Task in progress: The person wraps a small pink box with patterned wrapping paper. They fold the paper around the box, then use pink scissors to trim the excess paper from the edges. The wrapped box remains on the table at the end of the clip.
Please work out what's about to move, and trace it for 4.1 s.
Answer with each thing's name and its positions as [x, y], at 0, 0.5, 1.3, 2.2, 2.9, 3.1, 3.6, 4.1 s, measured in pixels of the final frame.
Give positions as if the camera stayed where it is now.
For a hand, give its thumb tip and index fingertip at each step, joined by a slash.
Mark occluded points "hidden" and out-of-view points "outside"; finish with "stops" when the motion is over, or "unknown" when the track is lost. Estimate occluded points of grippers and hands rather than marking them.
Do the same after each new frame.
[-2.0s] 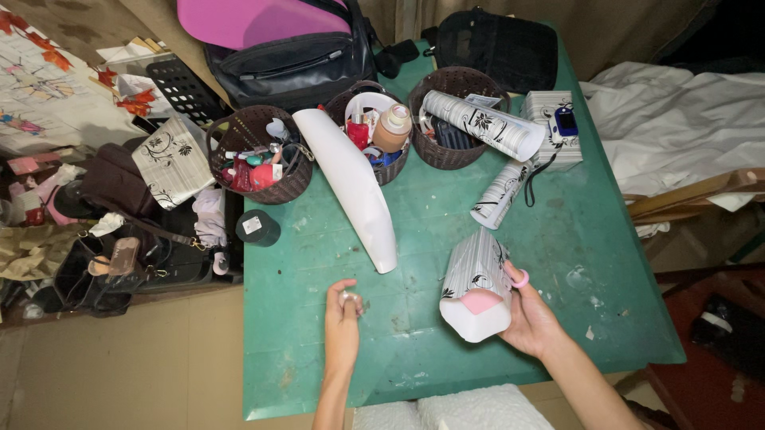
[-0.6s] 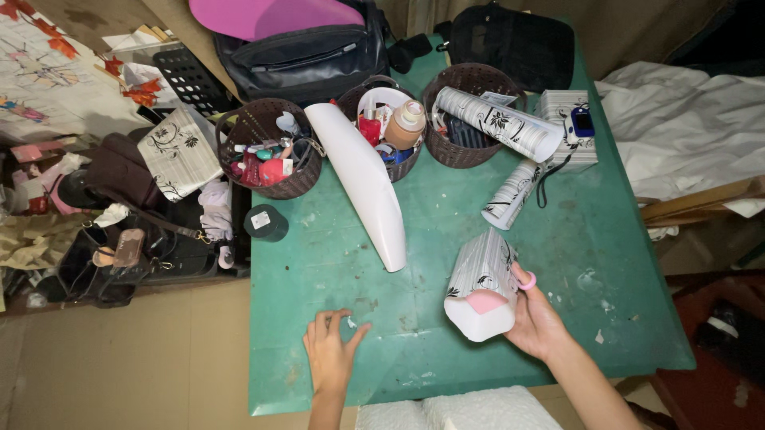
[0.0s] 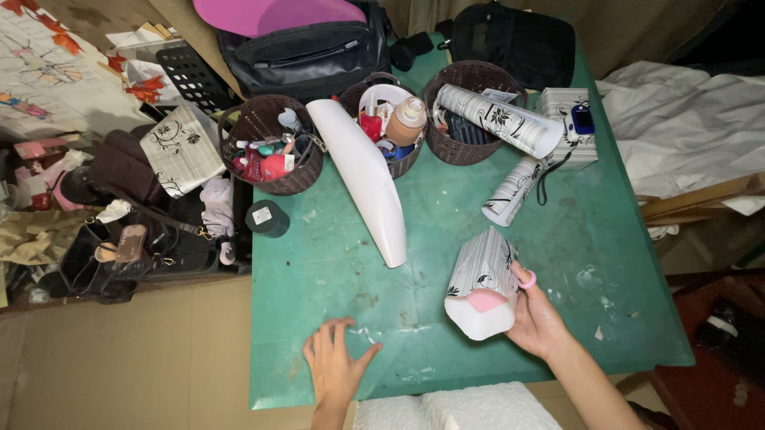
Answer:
pink box in patterned wrapping paper: [482, 285] [480, 285] [480, 286] [474, 285] [439, 266] [446, 263] [467, 265] [479, 281]
pink and white scissors: [526, 278] [524, 278] [525, 278] [517, 281] [551, 254] [560, 258] [566, 258] [555, 265]
thin curled white paper scrap: [363, 333] [377, 355] [366, 324] stops
left hand: [378, 348]/[350, 320] [397, 379]/[364, 335] [355, 319]/[341, 314] [469, 310]/[453, 252] [455, 295]/[426, 241] [462, 294]/[434, 238] [476, 296]/[454, 242] [463, 313]/[453, 244]
right hand: [518, 264]/[492, 268] [517, 263]/[491, 267] [517, 264]/[490, 267] [509, 268]/[476, 273] [557, 270]/[565, 254] [563, 272]/[570, 256] [561, 269]/[563, 251] [487, 305]/[501, 256]

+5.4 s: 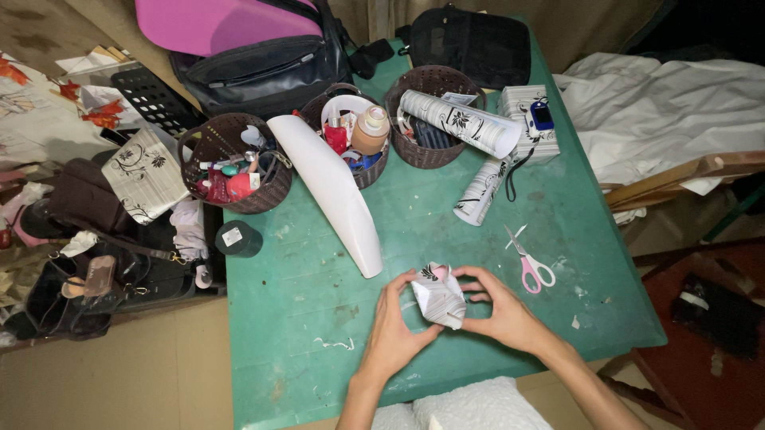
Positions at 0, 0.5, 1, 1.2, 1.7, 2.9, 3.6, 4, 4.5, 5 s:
pink box in patterned wrapping paper: [439, 296] [436, 290] [441, 287] [446, 291] [448, 296] [449, 281] [434, 315] [425, 316] [425, 318] [427, 329]
pink and white scissors: [527, 260] [527, 260] [527, 260] [527, 260] [527, 260] [527, 260] [524, 260] [524, 268] [513, 265] [484, 267]
left hand: [442, 328]/[413, 277] [445, 315]/[406, 252] [454, 291]/[415, 247] [446, 283]/[420, 249] [435, 299]/[436, 288] [456, 317]/[411, 253] [431, 290]/[432, 276] [421, 285]/[427, 276] [429, 285]/[428, 279] [437, 302]/[436, 290]
right hand: [456, 323]/[453, 274] [454, 323]/[456, 256] [462, 311]/[458, 254] [467, 316]/[465, 252] [476, 303]/[478, 250] [493, 282]/[483, 265] [517, 284]/[530, 249] [530, 285]/[536, 257] [508, 288]/[499, 266] [476, 291]/[470, 259]

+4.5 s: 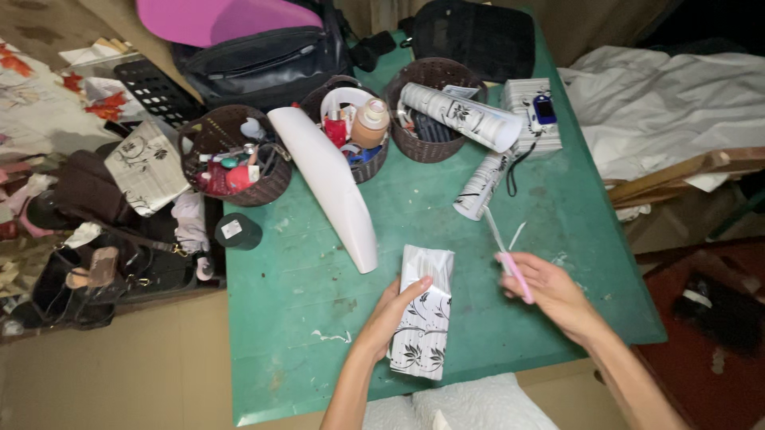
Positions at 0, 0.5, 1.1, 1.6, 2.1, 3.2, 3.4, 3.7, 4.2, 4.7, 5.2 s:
pink box in patterned wrapping paper: [422, 312] [424, 322] [421, 319] [410, 328] [405, 330] [406, 333] [406, 333] [406, 333] [405, 334] [399, 322] [400, 311]
pink and white scissors: [507, 258] [474, 260] [496, 277] [500, 310] [477, 312] [477, 321] [474, 328] [472, 328] [472, 323] [488, 310] [463, 331]
left hand: [425, 279]/[425, 273] [433, 295]/[434, 284] [426, 297]/[424, 278] [431, 316]/[423, 300] [429, 321]/[419, 305] [431, 323]/[421, 302] [430, 322]/[422, 305] [429, 322]/[423, 305] [428, 323]/[421, 306] [420, 308]/[412, 295] [420, 294]/[404, 276]
right hand: [506, 282]/[496, 260] [473, 284]/[467, 253] [496, 304]/[492, 263] [541, 319]/[512, 284] [528, 309]/[505, 287] [531, 309]/[504, 291] [531, 321]/[494, 292] [529, 315]/[499, 291] [532, 322]/[507, 294] [540, 330]/[524, 277] [498, 350]/[503, 307]

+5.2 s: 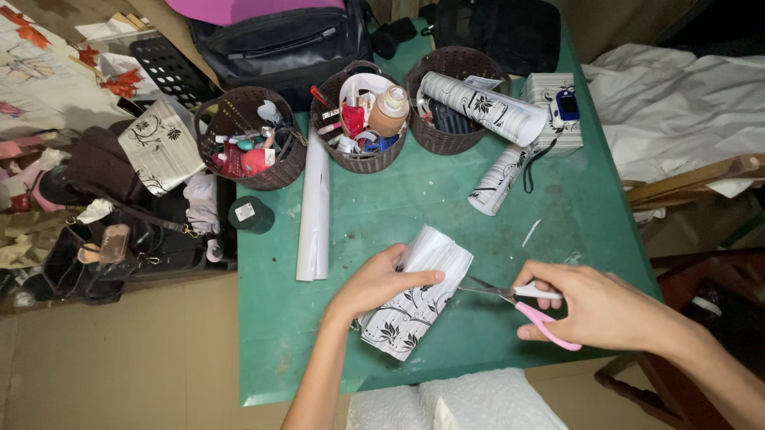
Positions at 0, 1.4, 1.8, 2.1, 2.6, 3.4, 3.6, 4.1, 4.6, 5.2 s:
pink box in patterned wrapping paper: [416, 294] [418, 297] [418, 296] [421, 297] [424, 297] [425, 269] [428, 264] [426, 263] [419, 262] [416, 258]
pink and white scissors: [516, 300] [505, 292] [502, 291] [500, 293] [496, 293] [492, 298] stops
left hand: [439, 278]/[421, 260] [435, 277]/[431, 262] [437, 276]/[429, 261] [443, 281]/[426, 267] [449, 288]/[414, 264] [451, 288]/[408, 247] [445, 289]/[412, 243] [444, 291]/[417, 241] [437, 289]/[416, 234] [433, 287]/[413, 228]
right hand: [515, 339]/[522, 297] [503, 329]/[505, 293] [504, 327]/[508, 302] [500, 329]/[502, 302] [495, 330]/[495, 302] [483, 327]/[490, 305] [488, 326]/[496, 306] [484, 325]/[488, 298] [474, 329]/[479, 305] [481, 329]/[485, 310]

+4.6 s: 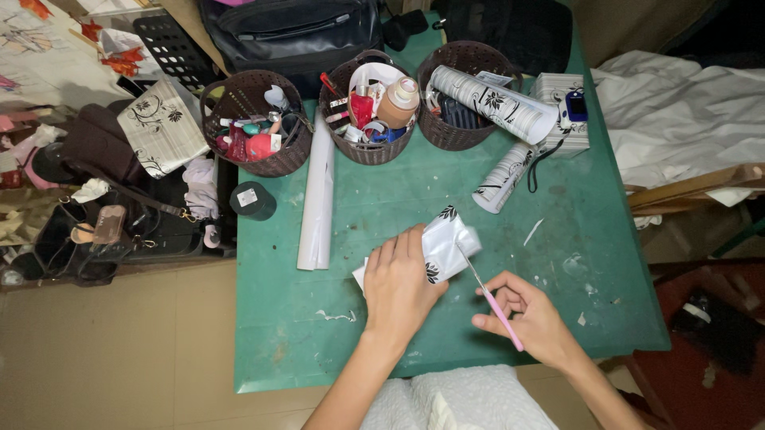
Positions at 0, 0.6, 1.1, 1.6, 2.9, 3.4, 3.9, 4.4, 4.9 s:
pink box in patterned wrapping paper: [422, 254] [420, 250] [423, 252] [427, 258] [461, 278] [458, 261] [456, 257] stops
pink and white scissors: [489, 295] [493, 296] [483, 284] [483, 293] [526, 337] [518, 308] [519, 310] [516, 310] [512, 305]
left hand: [439, 282]/[421, 226] [435, 280]/[418, 220] [443, 282]/[425, 222] [448, 286]/[431, 234] [472, 317]/[444, 257] [472, 294]/[450, 236] [466, 288]/[452, 231] [463, 281]/[453, 229] [457, 284]/[456, 229]
right hand: [474, 323]/[479, 299] [481, 323]/[485, 304] [465, 306]/[471, 289] [465, 309]/[474, 298] [514, 358]/[525, 342] [500, 329]/[506, 311] [502, 329]/[510, 317] [499, 329]/[504, 315] [494, 324]/[502, 307]

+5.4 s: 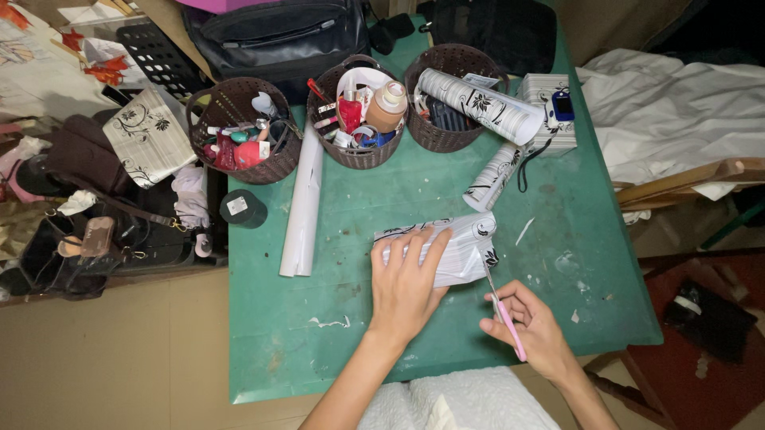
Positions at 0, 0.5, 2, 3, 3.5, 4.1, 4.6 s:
pink box in patterned wrapping paper: [436, 252] [438, 255] [442, 253] [440, 279] [444, 269] stops
pink and white scissors: [501, 306] [505, 301] [503, 299] [488, 320] [495, 315] stops
left hand: [444, 283]/[445, 230] [450, 284]/[446, 231] [439, 273]/[461, 242] [441, 306]/[437, 253] [440, 299]/[450, 250] [445, 299]/[458, 251] [446, 300]/[459, 251]
right hand: [481, 326]/[489, 304] [493, 318]/[487, 300] [482, 302]/[487, 302] [473, 331]/[479, 326] [477, 327]/[487, 316] stops

